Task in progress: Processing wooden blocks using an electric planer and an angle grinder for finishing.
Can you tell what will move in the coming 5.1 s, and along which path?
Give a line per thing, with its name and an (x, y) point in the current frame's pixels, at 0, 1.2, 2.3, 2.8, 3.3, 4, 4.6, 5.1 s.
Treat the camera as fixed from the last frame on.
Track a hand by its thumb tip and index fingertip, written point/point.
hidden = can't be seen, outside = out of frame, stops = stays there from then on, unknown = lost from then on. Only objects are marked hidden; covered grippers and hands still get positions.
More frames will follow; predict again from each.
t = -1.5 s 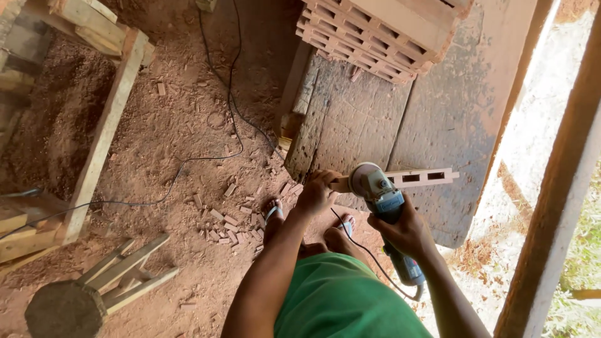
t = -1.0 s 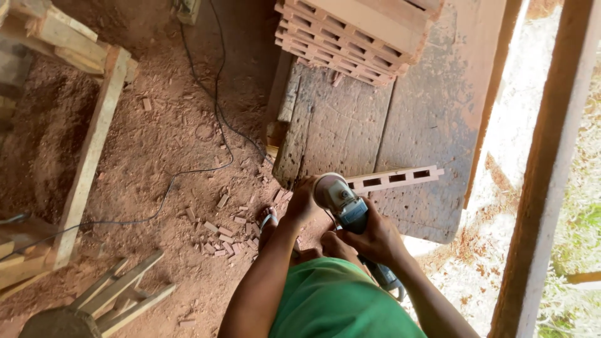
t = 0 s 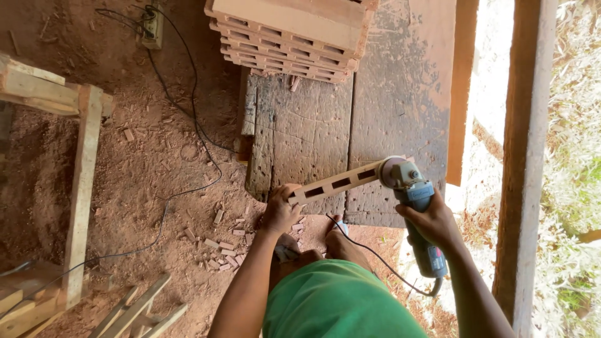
blue corded angle grinder: (419, 212) (437, 242) (420, 228) (385, 229) (357, 231) (395, 209) (345, 210) (353, 210)
long hollow reddish-brown block: (347, 180) (356, 190) (372, 185) (371, 184) (371, 184) (358, 178) stops
left hand: (298, 204)/(302, 188) (313, 183)/(296, 170) (316, 208)/(315, 174) (317, 206)/(314, 175) (316, 207)/(313, 174) (310, 208)/(300, 175) stops
right hand: (383, 209)/(407, 197) (422, 236)/(437, 226) (392, 219)/(416, 214) (362, 229)/(384, 216) (337, 237)/(356, 213) (366, 207)/(388, 198) (320, 218)/(339, 196) (329, 215)/(349, 193)

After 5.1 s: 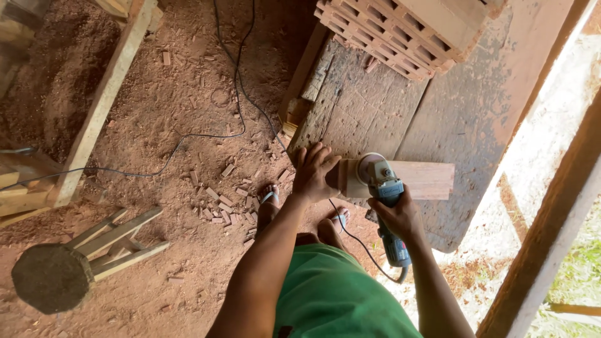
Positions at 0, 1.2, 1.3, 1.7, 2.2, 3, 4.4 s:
blue corded angle grinder: (388, 205) (462, 207) (474, 210) (464, 224) (431, 217) (418, 215) (457, 233)
left hand: (335, 190)/(339, 157) (336, 189)/(339, 153) (336, 189)/(339, 153) (334, 188)/(340, 150) (330, 180)/(338, 148) (327, 181)/(337, 148) (336, 199)/(336, 162)
right hand: (363, 202)/(386, 188) (441, 194)/(460, 193) (450, 189)/(467, 193) (441, 208)/(459, 208) (408, 211)/(427, 202) (396, 213)/(414, 200) (434, 226)/(453, 219)

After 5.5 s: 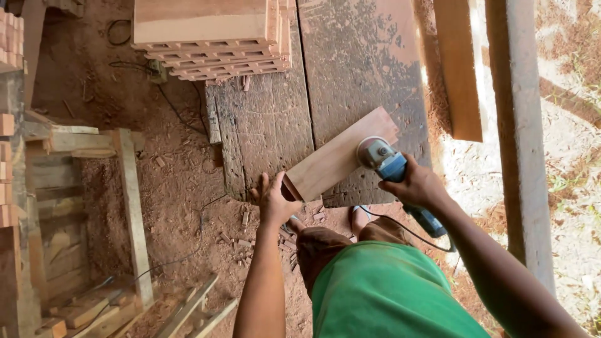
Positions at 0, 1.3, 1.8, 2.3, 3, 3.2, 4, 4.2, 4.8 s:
blue corded angle grinder: (400, 180) (408, 168) (364, 168) (357, 174) (397, 157) (412, 150) (402, 178) (396, 180) (363, 198)
right hand: (379, 187)/(395, 159) (384, 172)/(407, 149) (347, 178)/(359, 154) (339, 183)/(352, 158) (367, 162)/(389, 142) (381, 152)/(407, 136) (378, 180)/(402, 159) (368, 184)/(390, 160) (343, 204)/(357, 177)

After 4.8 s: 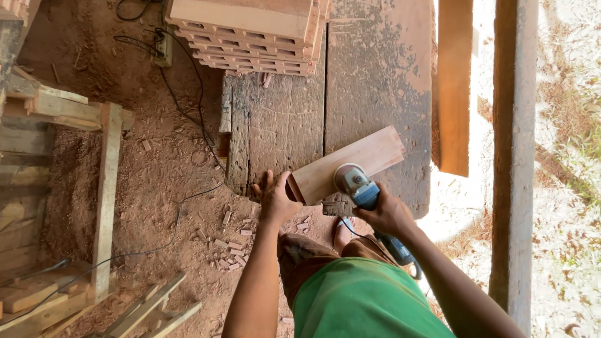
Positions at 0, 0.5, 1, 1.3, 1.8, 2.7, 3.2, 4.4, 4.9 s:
blue corded angle grinder: (372, 208) (372, 205) (421, 191) (455, 184) (399, 190) (365, 188) (418, 170) (439, 222) (431, 211)
left hand: (300, 206)/(289, 173) (298, 204)/(288, 174) (300, 204)/(289, 172) (299, 205)/(288, 172) (296, 205)/(287, 172) (294, 205)/(285, 174) (295, 206)/(286, 175) (332, 181)/(358, 142) (350, 199)/(325, 149)
right hand: (353, 211)/(368, 187) (354, 209)/(369, 182) (393, 191)/(414, 174) (424, 174)/(450, 167) (372, 192)/(393, 176) (342, 195)/(359, 174) (384, 168)/(409, 156) (421, 224)/(434, 207) (412, 210)/(426, 190)

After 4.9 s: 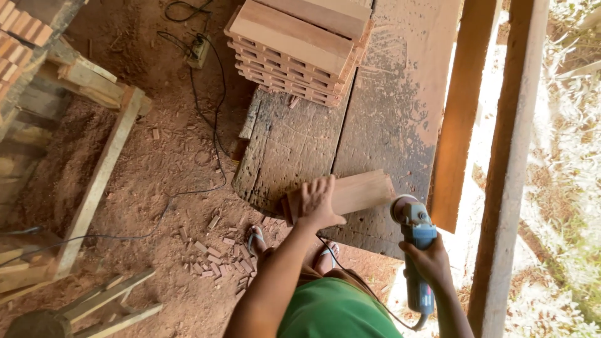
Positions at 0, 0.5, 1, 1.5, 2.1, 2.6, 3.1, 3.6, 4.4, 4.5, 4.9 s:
blue corded angle grinder: (419, 252) (401, 234) (371, 230) (338, 233) (342, 231) (391, 230) (416, 223) (411, 228) (376, 242) (390, 240) (435, 234)
left hand: (343, 224)/(331, 172) (293, 228)/(286, 189) (291, 226)/(285, 189) (290, 228)/(284, 187) (291, 227)/(284, 190) stops
right hand: (402, 246)/(417, 231) (375, 226)/(400, 218) (350, 227)/(372, 213) (320, 237)/(337, 214) (325, 235)/(342, 211) (365, 227)/(388, 210) (387, 217)/(411, 210) (388, 221)/(410, 211) (360, 243)/(377, 221) (369, 239)/(388, 219) (411, 222)/(436, 218)

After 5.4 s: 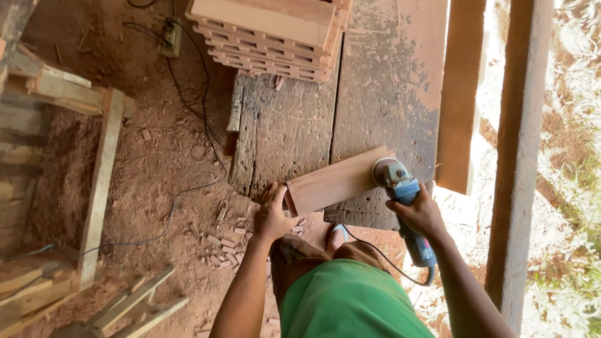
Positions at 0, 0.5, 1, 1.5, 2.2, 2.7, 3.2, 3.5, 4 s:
blue corded angle grinder: (408, 207) (361, 207) (366, 201) (403, 191) (413, 196) (373, 205) (336, 212) (330, 212) (401, 196)
right hand: (381, 205)/(404, 190) (341, 214)/(356, 186) (347, 209)/(361, 184) (374, 194)/(395, 177) (382, 191)/(406, 184) (347, 209)/(368, 192) (313, 220)/(332, 193) (307, 220)/(324, 193) (372, 193)/(395, 182)

